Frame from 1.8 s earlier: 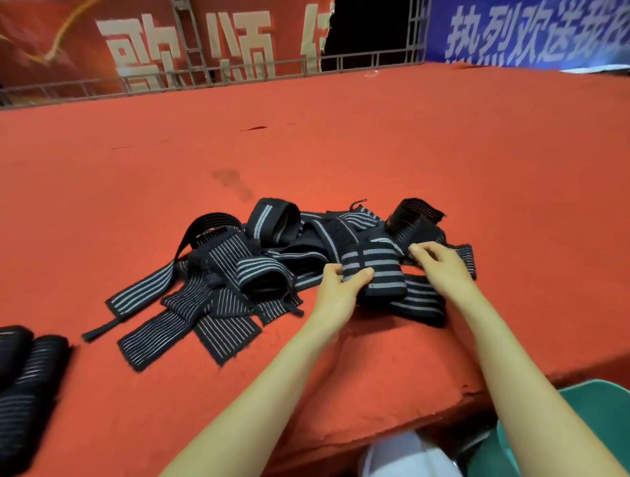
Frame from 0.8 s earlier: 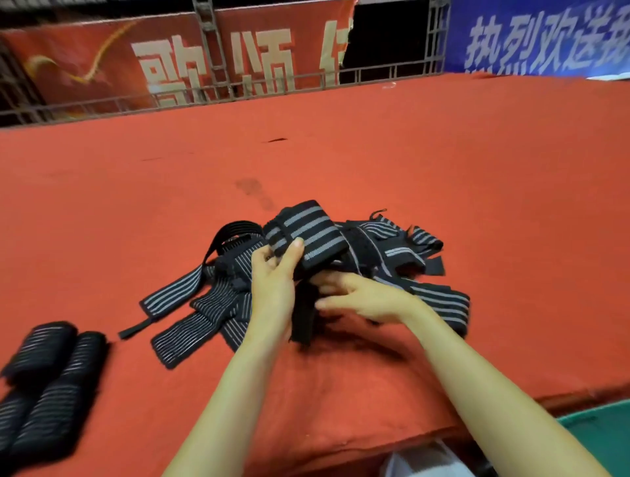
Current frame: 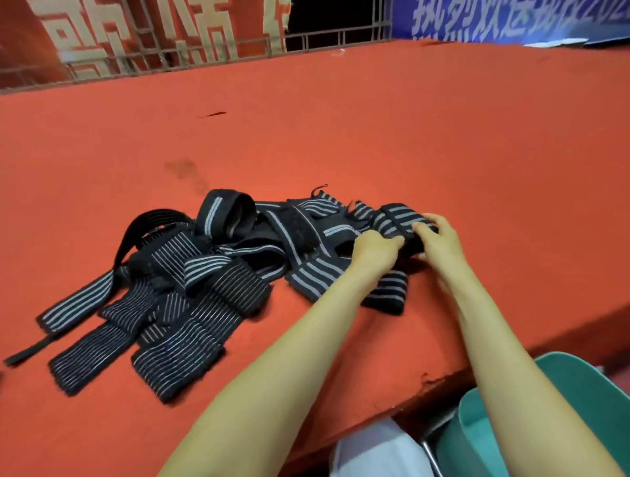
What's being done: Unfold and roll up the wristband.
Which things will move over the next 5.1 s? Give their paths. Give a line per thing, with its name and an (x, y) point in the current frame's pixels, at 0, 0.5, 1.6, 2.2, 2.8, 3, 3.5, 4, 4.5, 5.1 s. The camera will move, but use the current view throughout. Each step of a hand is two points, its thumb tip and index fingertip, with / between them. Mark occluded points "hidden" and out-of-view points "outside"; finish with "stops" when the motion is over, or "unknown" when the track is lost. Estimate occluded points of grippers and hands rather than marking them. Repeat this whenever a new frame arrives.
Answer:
folded black wristband with wide grey stripes: (402, 226) (405, 243) (411, 245) stops
black pinstriped wristband: (199, 327) (199, 327) (230, 315) (186, 365) (180, 354) (165, 358) (165, 347) (202, 387) (212, 388) (212, 388)
left hand: (404, 239)/(398, 248) (407, 270)/(406, 273) (221, 359)/(192, 311) (102, 427)/(87, 408) (20, 432)/(3, 441) outside (10, 434)/outside (55, 454)/(71, 412) (141, 359)/(140, 353) (160, 283)/(157, 264)
right hand: (415, 223)/(418, 214) (425, 240)/(418, 226) (237, 309)/(235, 278) (218, 326)/(179, 300) (215, 328)/(191, 310) (216, 331)/(198, 303) (238, 292)/(246, 282) (280, 324)/(270, 300) (175, 344)/(176, 335) (158, 263)/(175, 234)

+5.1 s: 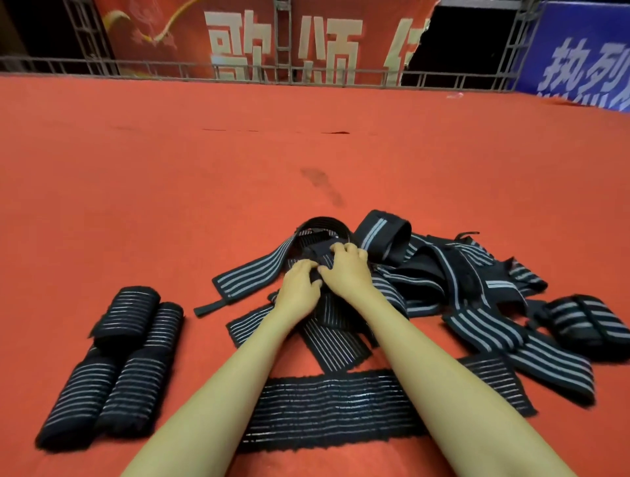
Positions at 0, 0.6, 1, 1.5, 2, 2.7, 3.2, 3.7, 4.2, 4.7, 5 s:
black pinstriped wristband with velcro patch: (325, 256) (370, 242) (382, 248) (379, 240) (405, 278) (361, 320) (355, 361) (392, 325) (382, 299) (409, 353) (388, 357)
black pinstriped wristband with velcro patch: hidden (333, 272) (324, 274) (313, 279) (334, 324) (337, 362) stops
left hand: (317, 281)/(315, 263) (314, 276)/(309, 292) (309, 283)/(295, 274) (361, 300)/(358, 286) (306, 288)/(318, 272) (283, 345)/(281, 329) (229, 344)/(227, 337) (331, 315)/(351, 316) (385, 342)/(345, 280) (417, 380)/(390, 287) (346, 283)/(343, 277)
right hand: (322, 263)/(337, 241) (387, 224)/(390, 239) (405, 208)/(402, 226) (404, 185)/(391, 188) (417, 222)/(395, 223) (450, 270)/(456, 289) (447, 352)/(448, 343) (419, 282)/(412, 271) (412, 298)/(397, 261) (416, 294)/(439, 307) (384, 316)/(401, 312)

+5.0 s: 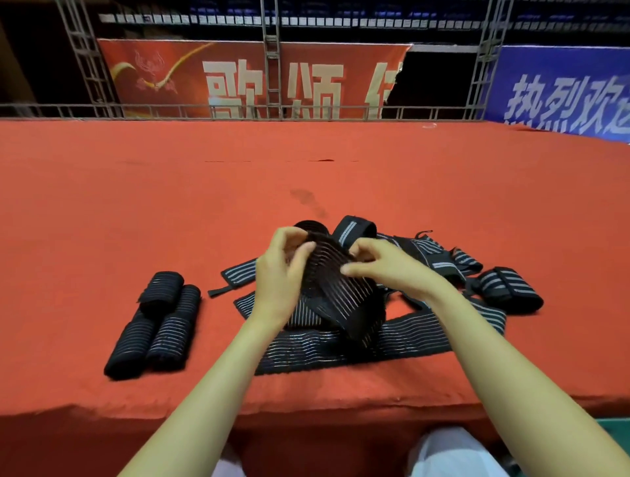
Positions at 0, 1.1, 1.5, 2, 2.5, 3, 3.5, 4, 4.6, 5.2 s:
black pinstriped wristband with velcro patch: (340, 287) (337, 348) (337, 344) (336, 345) (338, 345) (340, 344) (342, 344) (347, 343) (350, 355) (345, 358)
left hand: (312, 242)/(309, 237) (234, 346)/(232, 329) (235, 345)/(232, 328) (234, 345)/(233, 331) (240, 348)/(235, 333) (245, 348)/(229, 350) (243, 350)/(237, 350) (261, 353)/(258, 353) (248, 360)/(247, 347) (265, 367)/(271, 368)
right hand: (340, 268)/(351, 265) (422, 324)/(429, 310) (417, 320)/(422, 305) (417, 332)/(415, 313) (269, 359)/(266, 345) (265, 359)/(263, 352) (265, 360)/(264, 348) (267, 363)/(267, 345) (279, 385)/(279, 345) (295, 387)/(297, 351)

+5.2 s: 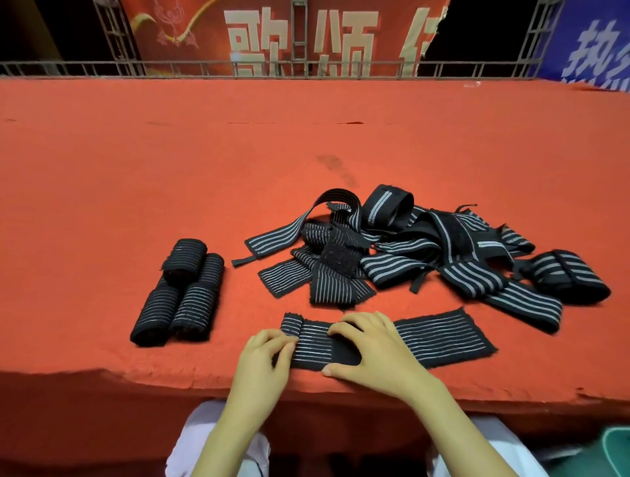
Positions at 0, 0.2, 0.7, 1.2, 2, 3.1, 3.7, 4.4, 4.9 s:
black pinstriped wristband with velcro patch: (379, 341) (377, 342) (374, 343) (370, 344) (330, 339) (355, 338) (364, 336) (301, 339) (330, 338)
left hand: (292, 343)/(298, 344) (286, 354)/(289, 340) (307, 349)/(306, 334) (322, 350)/(312, 329) (295, 340)/(288, 330) (341, 342)/(335, 321) (354, 334)/(337, 313) (289, 341)/(277, 322) (311, 345)/(316, 334)
right hand: (325, 368)/(326, 329) (336, 371)/(342, 331) (346, 368)/(350, 328) (343, 372)/(350, 333) (314, 364)/(323, 330) (358, 363)/(364, 333) (373, 361)/(377, 332) (312, 364)/(317, 334) (360, 331)/(364, 315)

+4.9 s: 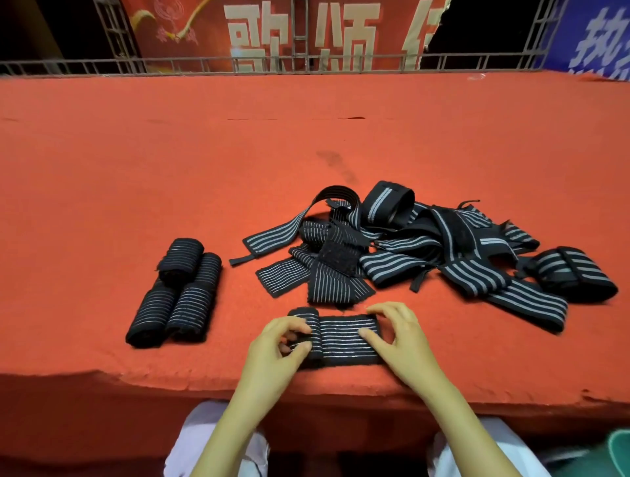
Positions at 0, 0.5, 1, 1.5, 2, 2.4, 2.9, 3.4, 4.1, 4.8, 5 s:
black pinstriped wristband with velcro patch: (327, 338) (336, 336) (359, 333) (367, 329) (354, 307) (346, 319) (268, 292) (162, 287) (165, 289) (163, 296) (163, 296)
left hand: (308, 346)/(312, 335) (328, 338)/(312, 324) (358, 332)/(367, 319) (379, 335)/(358, 309) (343, 318)/(340, 279) (331, 322)/(341, 295) (270, 305)/(261, 286) (170, 299)/(144, 279) (167, 298)/(163, 286) (331, 272)/(323, 250) (336, 259)/(323, 242)
right hand: (358, 331)/(362, 315) (365, 331)/(370, 309) (375, 324)/(374, 312) (378, 312)/(377, 320) (358, 313)/(353, 278) (347, 333)/(344, 292) (277, 300)/(283, 272) (173, 292)/(187, 269) (198, 293)/(187, 273) (366, 267)/(366, 245) (359, 253)/(363, 228)

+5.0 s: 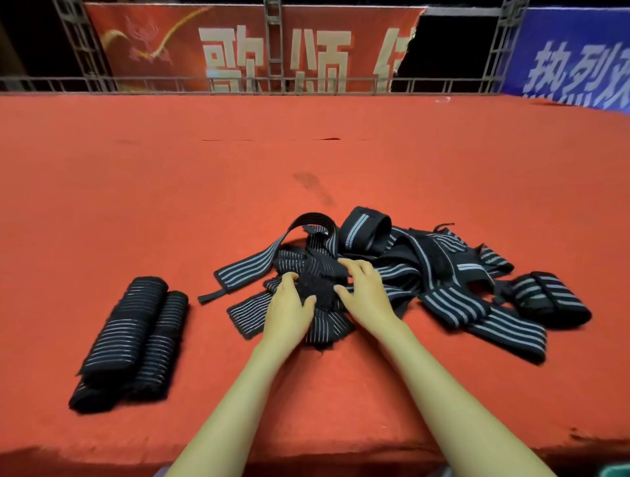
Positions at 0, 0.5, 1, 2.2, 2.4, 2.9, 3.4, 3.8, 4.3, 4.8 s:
black pinstriped wristband with velcro patch: (318, 289) (309, 276) (343, 352) (360, 361) (357, 362) (357, 365) (339, 366) (320, 364) (321, 351) (341, 364)
left hand: (313, 294)/(299, 275) (288, 280)/(290, 259) (299, 349)/(294, 336) (326, 379)/(308, 354) (327, 382)/(305, 351) (317, 378)/(311, 387) (271, 365)/(269, 375) (209, 367)/(209, 342) (213, 339)/(215, 344) (226, 384)/(239, 373)
right hand: (337, 285)/(340, 258) (373, 241)/(367, 245) (439, 293)/(436, 287) (347, 359)/(339, 346) (346, 365)/(338, 344) (347, 363)/(338, 345) (344, 363)/(340, 344) (391, 338)/(377, 326) (404, 325)/(407, 321) (437, 382)/(438, 380)

